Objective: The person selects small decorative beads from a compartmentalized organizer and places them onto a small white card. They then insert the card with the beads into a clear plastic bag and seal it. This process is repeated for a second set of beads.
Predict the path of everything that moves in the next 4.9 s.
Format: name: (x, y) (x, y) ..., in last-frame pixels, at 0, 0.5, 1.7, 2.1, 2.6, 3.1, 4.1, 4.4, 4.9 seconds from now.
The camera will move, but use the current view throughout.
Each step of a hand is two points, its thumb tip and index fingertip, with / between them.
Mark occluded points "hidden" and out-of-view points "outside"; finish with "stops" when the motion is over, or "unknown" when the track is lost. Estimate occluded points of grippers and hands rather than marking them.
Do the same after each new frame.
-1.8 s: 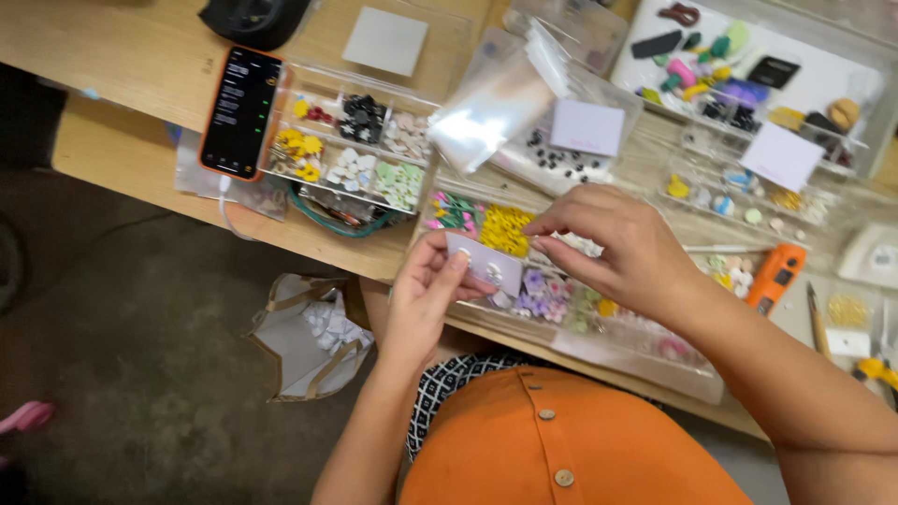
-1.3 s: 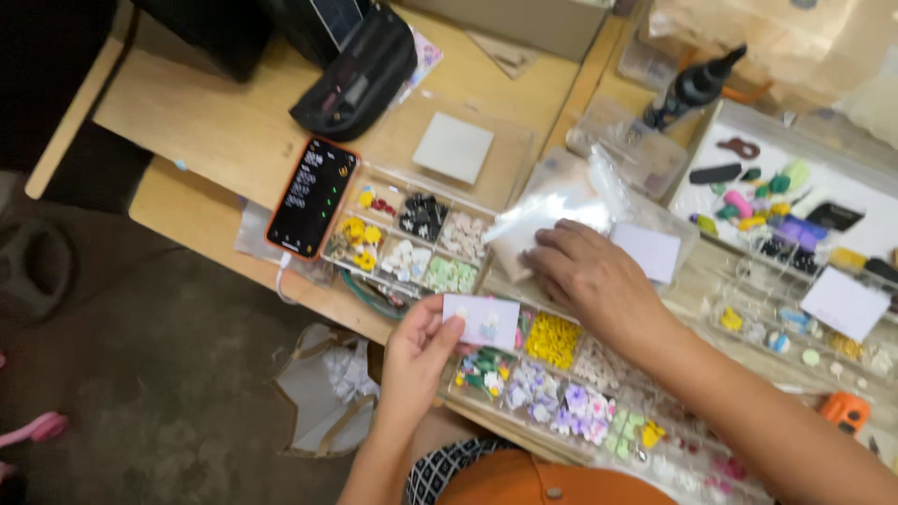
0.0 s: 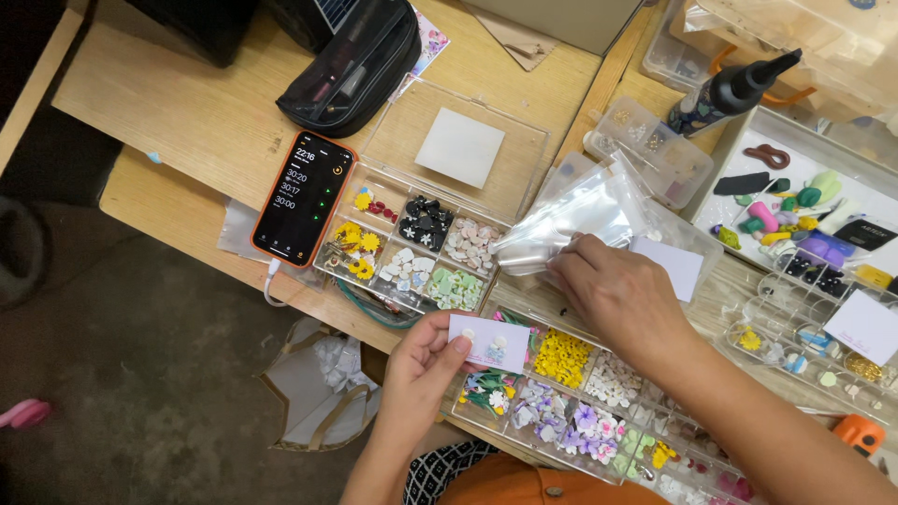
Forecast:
white card with bead earrings: (488, 342) (490, 345) (582, 440) (662, 477) (737, 455) (754, 457) outside outside (764, 462)
clear plastic bag: hidden hidden (641, 428) (686, 504) (683, 477) (734, 495) (787, 487) (767, 504) (672, 439)
left hand: (465, 341)/(471, 326) (467, 345)/(472, 330) (569, 420)/(588, 413) (651, 463)/(663, 449) (699, 491)/(704, 435) (731, 469)/(755, 426) (722, 459)/(712, 426) (704, 474)/(733, 497) outside/(750, 456)
right hand: (549, 275)/(565, 267) (557, 279)/(567, 274) (615, 464)/(608, 444) (683, 492)/(682, 480) (776, 467)/(768, 478) (795, 472)/(773, 472) outside outside (796, 491)/(793, 492)

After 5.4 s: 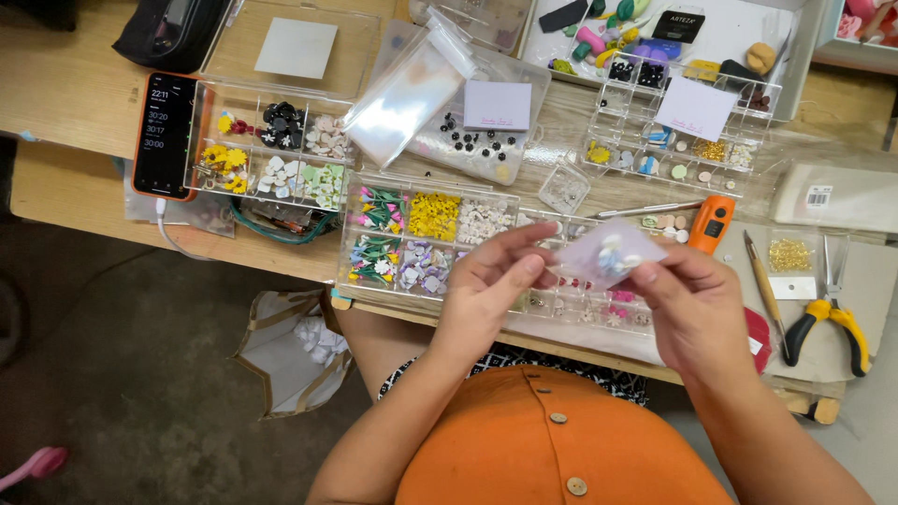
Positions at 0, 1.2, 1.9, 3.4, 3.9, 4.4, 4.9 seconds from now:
white card with bead earrings: (610, 254) (587, 269) (595, 273) (594, 271) (592, 272) (593, 269) (577, 259)
clear plastic bag: (550, 264) (528, 259) (534, 262) (536, 264) (532, 266) (539, 263) (537, 257)
left hand: (542, 265)/(550, 231) (544, 259)/(542, 227) (537, 253)/(549, 244) (537, 254)/(536, 243) (542, 261)/(541, 251) (493, 238)/(544, 239) (492, 242)/(544, 236)
right hand: (642, 272)/(642, 257) (617, 282)/(614, 282) (623, 280)/(626, 289) (614, 276)/(606, 245) (616, 285)/(586, 258) (639, 281)/(621, 268) (621, 271)/(598, 258)

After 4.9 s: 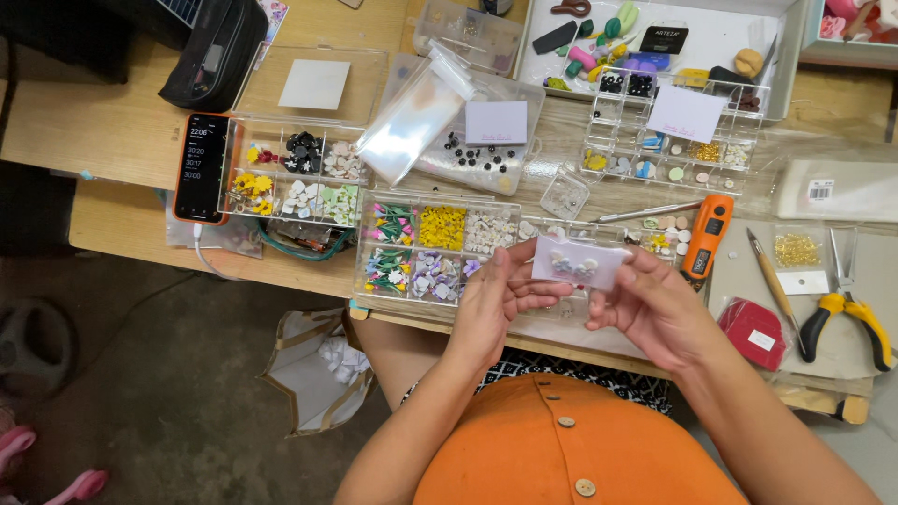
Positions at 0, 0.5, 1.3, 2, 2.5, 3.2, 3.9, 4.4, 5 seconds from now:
white card with bead earrings: (579, 264) (571, 275) (571, 262) (548, 262) (537, 261) (510, 253) (566, 315) (626, 365) (724, 486)
clear plastic bag: (540, 264) (547, 272) (567, 261) (572, 263) (570, 267) (555, 269) (571, 294) (637, 350) (747, 472)
left hand: (496, 251)/(546, 244) (529, 260)/(555, 255) (505, 253)/(535, 235) (508, 251)/(541, 260) (519, 255)/(554, 272) (496, 257)/(536, 272) (556, 301)/(555, 245) (649, 321)/(662, 294) (783, 439)/(803, 414)
right hand: (623, 274)/(600, 263) (603, 279)/(609, 289) (609, 275)/(620, 265) (606, 281)/(603, 275) (609, 287)/(592, 270) (647, 282)/(622, 279) (610, 292)/(603, 289) (672, 340)/(664, 338) (811, 449)/(846, 452)

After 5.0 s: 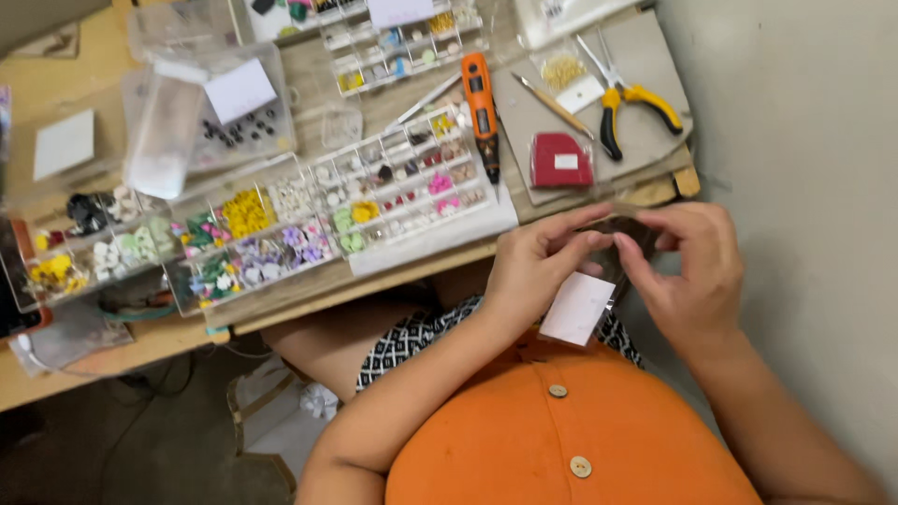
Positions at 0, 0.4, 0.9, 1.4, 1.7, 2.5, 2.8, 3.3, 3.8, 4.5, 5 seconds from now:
white card with bead earrings: (577, 309) (600, 317) (607, 308) (606, 310) (600, 310) (563, 277) (567, 279) (566, 280) (583, 285) (600, 287) (579, 277)
clear plastic bag: (588, 285) (611, 307) (618, 295) (618, 299) (623, 286) (577, 255) (581, 257) (581, 257) (587, 267) (600, 284) (576, 285)
left hand: (597, 237)/(609, 207) (638, 261)/(661, 241) (644, 249)/(657, 232) (649, 251)/(667, 230) (637, 254)/(657, 234) (574, 219)/(588, 202) (582, 223)/(593, 207) (581, 222)/(592, 206) (582, 221)/(592, 206) (574, 248)/(584, 235) (549, 233)/(620, 253)
right hand: (624, 232)/(644, 217) (676, 235)/(671, 236) (660, 232)/(660, 226) (671, 230)/(670, 239) (697, 225)/(694, 223) (658, 248)/(683, 237) (658, 251)/(677, 196) (658, 266)/(655, 239) (623, 271)/(618, 237) (626, 240)/(626, 232) (597, 251)/(588, 244)

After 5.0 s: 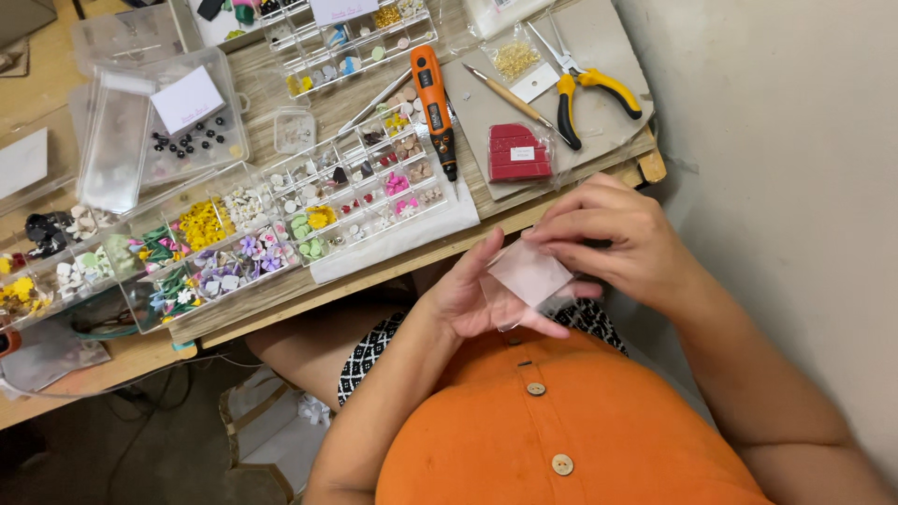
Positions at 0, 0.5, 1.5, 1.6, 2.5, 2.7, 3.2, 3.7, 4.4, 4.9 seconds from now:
white card with bead earrings: (529, 272) (508, 242) (506, 246) (506, 247) (509, 247) (509, 248) (510, 250) (446, 238) (335, 266) (197, 344)
clear plastic bag: (526, 281) (508, 253) (506, 246) (506, 247) (509, 247) (509, 248) (510, 250) (446, 238) (333, 264) (195, 342)
left hand: (498, 229)/(575, 245) (485, 230)/(535, 178) (480, 229)/(523, 181) (476, 231)/(517, 181) (485, 230)/(526, 188) (484, 229)/(529, 188) (492, 239)/(535, 193) (436, 239)/(464, 179) (293, 264)/(290, 251) (148, 368)/(157, 355)
right hand: (539, 245)/(531, 238) (543, 259)/(548, 264) (536, 245)/(546, 253) (540, 247)/(548, 256) (541, 244)/(555, 253) (540, 246)/(561, 253) (556, 221)/(585, 206) (493, 290)/(498, 234) (351, 259)/(344, 243) (212, 304)/(212, 303)

